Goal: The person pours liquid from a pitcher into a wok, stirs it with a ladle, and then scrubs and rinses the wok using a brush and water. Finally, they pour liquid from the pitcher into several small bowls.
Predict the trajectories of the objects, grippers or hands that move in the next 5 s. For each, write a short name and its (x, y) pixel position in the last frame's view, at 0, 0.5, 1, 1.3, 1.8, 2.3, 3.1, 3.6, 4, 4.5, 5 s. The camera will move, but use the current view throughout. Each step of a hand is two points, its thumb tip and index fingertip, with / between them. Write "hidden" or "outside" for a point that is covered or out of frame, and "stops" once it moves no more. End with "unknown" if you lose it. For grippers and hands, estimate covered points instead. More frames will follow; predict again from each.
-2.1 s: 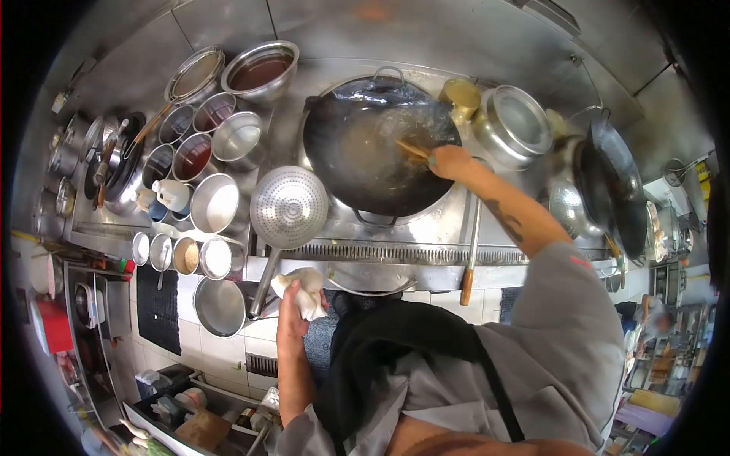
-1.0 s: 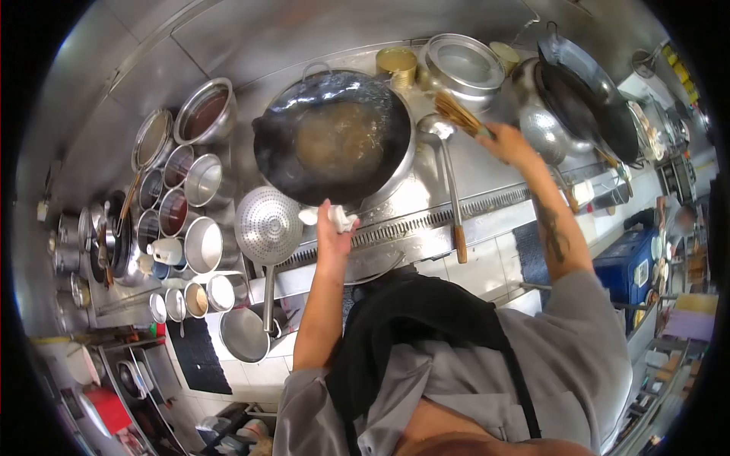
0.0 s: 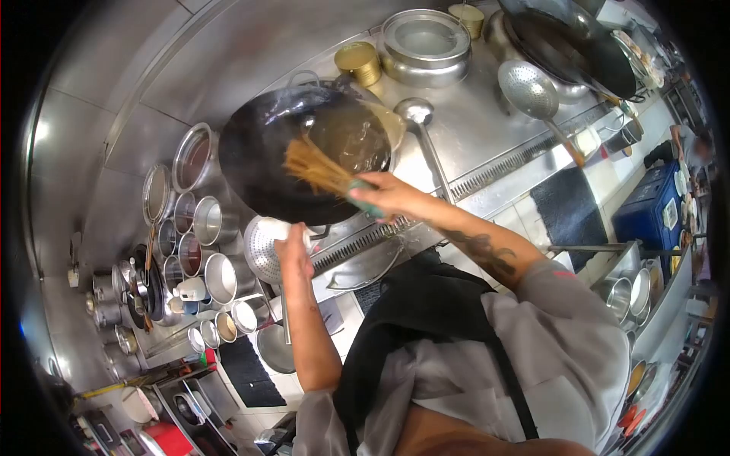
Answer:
large black two-handled wok: (303, 155) (314, 122) (303, 136) (307, 161) (304, 155) (307, 145) stops
bamboo wok brush with green grip: (331, 178) (300, 99) (374, 180) (416, 143) (420, 200) stops
white cloth: (285, 234) (295, 186) (274, 219) (285, 245) (310, 227) (293, 285) (322, 282) stops
long steel ladle with wooden handle: (432, 160) (432, 160) (432, 160) (432, 160) (434, 164) (465, 114) (405, 10) (456, 34) (457, 60) (489, 102) (480, 117)
left hand: (297, 220)/(298, 219) (321, 186)/(289, 179) (290, 217)/(267, 209) (303, 239)/(300, 233) (319, 215)/(320, 214) (308, 285)/(294, 279) (333, 288)/(299, 283) (313, 293)/(280, 282) (371, 218)/(365, 197) (433, 122)/(435, 124) (411, 82)/(418, 84)
right hand: (353, 193)/(350, 185) (302, 101)/(307, 110) (397, 207)/(391, 189) (429, 174)/(433, 160) (448, 209)/(454, 193) (474, 159)/(480, 151) (408, 8)/(411, 9) (460, 58)/(464, 64) (466, 66)/(461, 66) (533, 131)/(513, 128) (515, 159)/(509, 161)

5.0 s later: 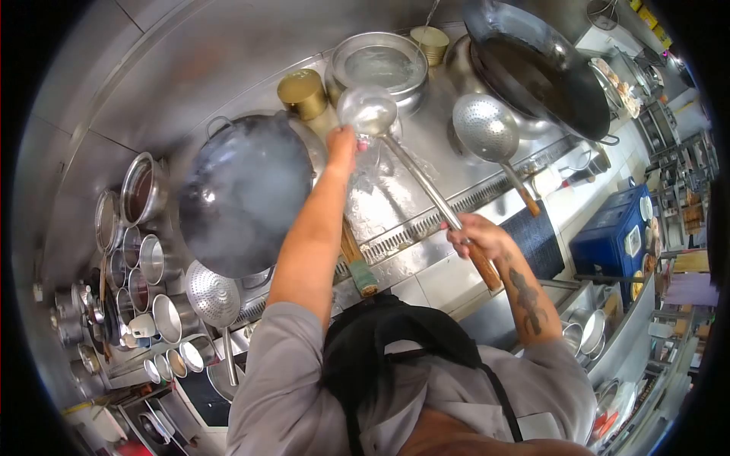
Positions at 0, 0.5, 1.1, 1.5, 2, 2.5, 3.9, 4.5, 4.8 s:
long steel ladle with wooden handle: (419, 177) (391, 110) (373, 76) (373, 72) (416, 86) (430, 119) (380, 82) (406, 58) (413, 82)
left hand: (348, 127)/(356, 128) (338, 47)/(346, 62) (313, 9)/(324, 24) outside (360, 162)/(347, 138) (363, 156)/(364, 153) (352, 8)/(351, 5) (207, 176)/(188, 163) (231, 256)/(214, 244)
right hand: (452, 230)/(446, 230) (360, 83)/(369, 86) (370, 126)/(377, 132) (367, 148)/(379, 158) (422, 114)/(430, 116) (460, 139)/(445, 140) (362, 149)/(370, 156) (399, 101)/(409, 111) (418, 103)/(422, 101)

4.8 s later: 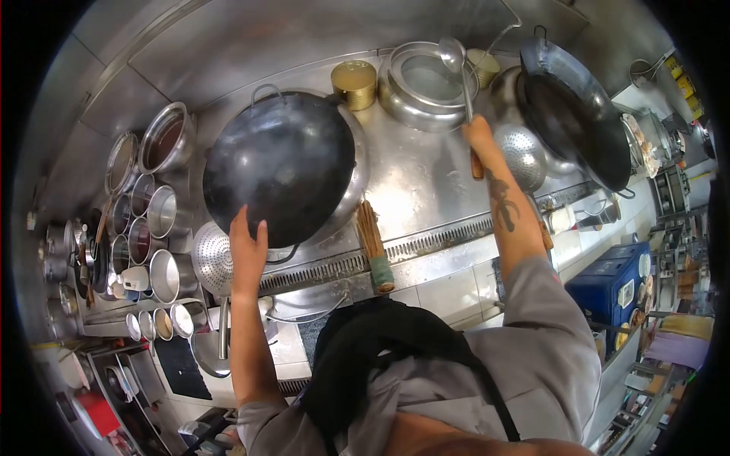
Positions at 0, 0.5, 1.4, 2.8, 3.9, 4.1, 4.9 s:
large black two-handled wok: (279, 170) (279, 170) (279, 170) (269, 183) (259, 182) (260, 179) (264, 176)
bamboo wok brush with green grip: (374, 246) (374, 246) (374, 246) (473, 248) (255, 148) (225, 213) (264, 226)
long steel ladle with wooden handle: (468, 100) (453, 114) (279, 183) (262, 244) stops
left hand: (262, 223)/(246, 207) (265, 212)/(253, 198) (288, 136)/(293, 137) (284, 258)/(282, 253) (279, 262)/(272, 264) (270, 262)/(263, 265) (266, 262)/(259, 263)
right hand: (467, 121)/(471, 120) (464, 118)/(461, 122) (400, 220)/(393, 194) (469, 249)/(475, 242) (264, 168)/(269, 158) (248, 224)/(243, 211) (295, 231)/(282, 220)

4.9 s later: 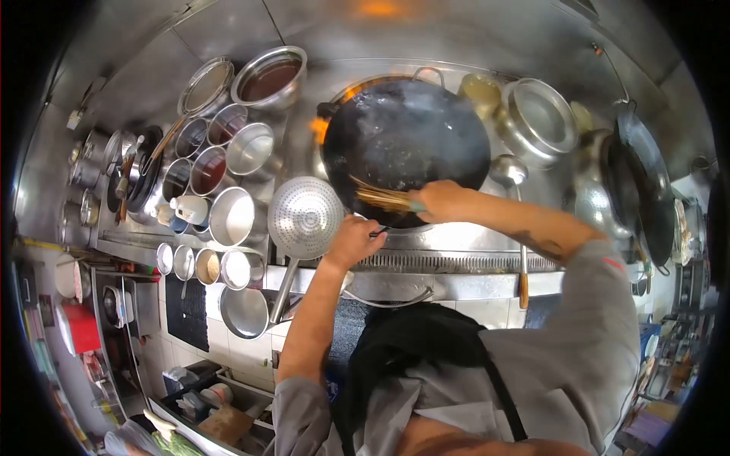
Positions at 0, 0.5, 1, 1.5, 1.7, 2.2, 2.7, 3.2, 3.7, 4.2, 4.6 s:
large black two-handled wok: (406, 152) (407, 157) (405, 154) (405, 153) (406, 152) (404, 152) (396, 152) stops
bamboo wok brush with green grip: (389, 199) (381, 118) (415, 197) (359, 144) (380, 114) (365, 132) (355, 176) (421, 186) (410, 106) (406, 129) (434, 109)
left hand: (384, 236)/(375, 235) (387, 237)/(378, 236) (386, 237)/(377, 235) (381, 237)/(373, 235) (384, 236)/(375, 234) (390, 238)/(381, 237) (409, 241)/(400, 241) (418, 241)/(410, 243) (408, 243)/(401, 243) stops
right hand: (424, 215)/(411, 200) (392, 151)/(393, 139) (455, 202)/(434, 188) (391, 166)/(380, 145) (400, 138)/(404, 130) (392, 151)/(390, 140) (382, 200)/(376, 185) (445, 197)/(445, 187) (425, 124)/(431, 119) (423, 156)/(428, 151) (453, 147)/(457, 140)

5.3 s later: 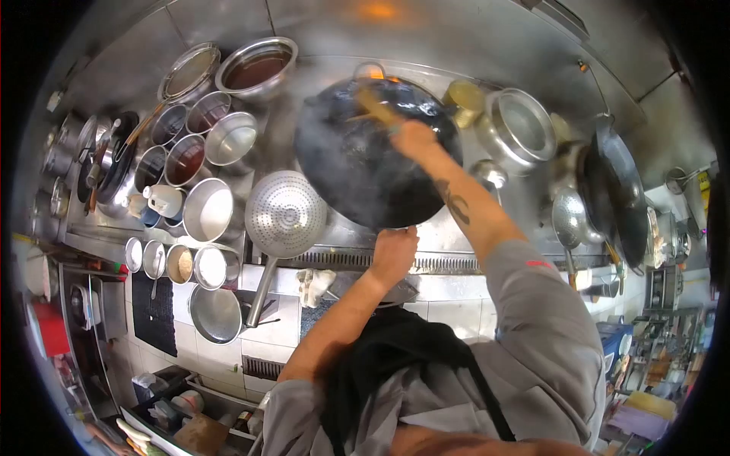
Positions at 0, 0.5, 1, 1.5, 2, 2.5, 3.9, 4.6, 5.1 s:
bamboo wok brush with green grip: (380, 111) (361, 184) (409, 132) (350, 162) (452, 145) (352, 149) (365, 167) (425, 201) (458, 128)
white cloth: (315, 286) (315, 286) (315, 286) (315, 286) (315, 286) (315, 286) (345, 256) (364, 246) (322, 293)
left hand: (419, 241)/(412, 239) (418, 238)/(410, 237) (418, 240)/(411, 239) (417, 239)/(409, 238) (413, 239)/(406, 239) (403, 237)/(397, 237) (332, 238)/(346, 238) (344, 227)/(371, 232) (291, 279)/(320, 276)
right hand: (393, 137)/(400, 123) (384, 201)/(380, 187) (426, 148)/(432, 134) (366, 183)/(365, 170) (475, 157)/(473, 140) (367, 171)/(367, 157) (372, 181)/(386, 182) (451, 201)/(449, 182) (470, 150)/(475, 138)

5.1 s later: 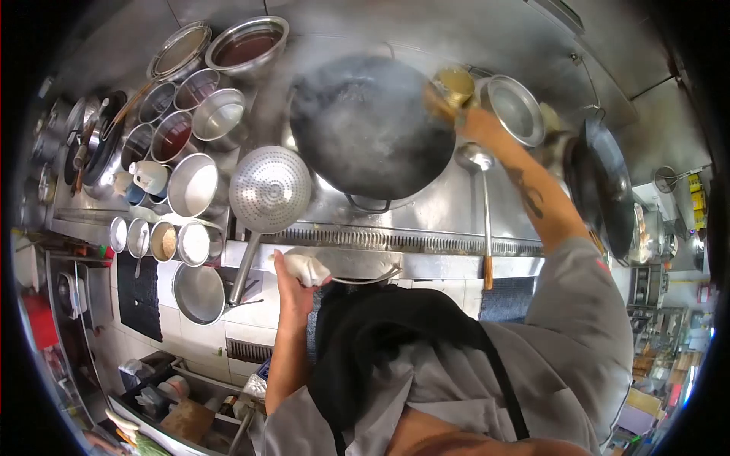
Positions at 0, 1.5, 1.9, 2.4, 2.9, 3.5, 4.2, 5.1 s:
large black two-handled wok: (373, 127) (378, 131) (372, 127) (373, 132) (380, 131) (388, 137) (485, 140) (388, 145)
bamboo wok brush with green grip: (446, 108) (403, 94) (396, 158) (451, 160) (528, 259) (490, 180) (515, 137) (501, 181)
white cloth: (305, 269) (341, 206) (353, 209) (350, 212) (351, 204) (331, 196) (476, 196) (331, 222)
left hand: (273, 252)/(303, 250) (353, 198)/(354, 199) (363, 200)/(362, 201) (345, 192)/(354, 197) (364, 201)/(362, 199) (351, 202)/(349, 197) (476, 215)/(469, 172) (332, 206)/(331, 200)
right hand: (457, 129)/(463, 118) (415, 111)/(421, 104) (419, 165)/(419, 156) (467, 183)/(470, 168) (531, 267)/(527, 271) (501, 209)/(490, 200) (523, 139)/(507, 139) (495, 211)/(503, 196)

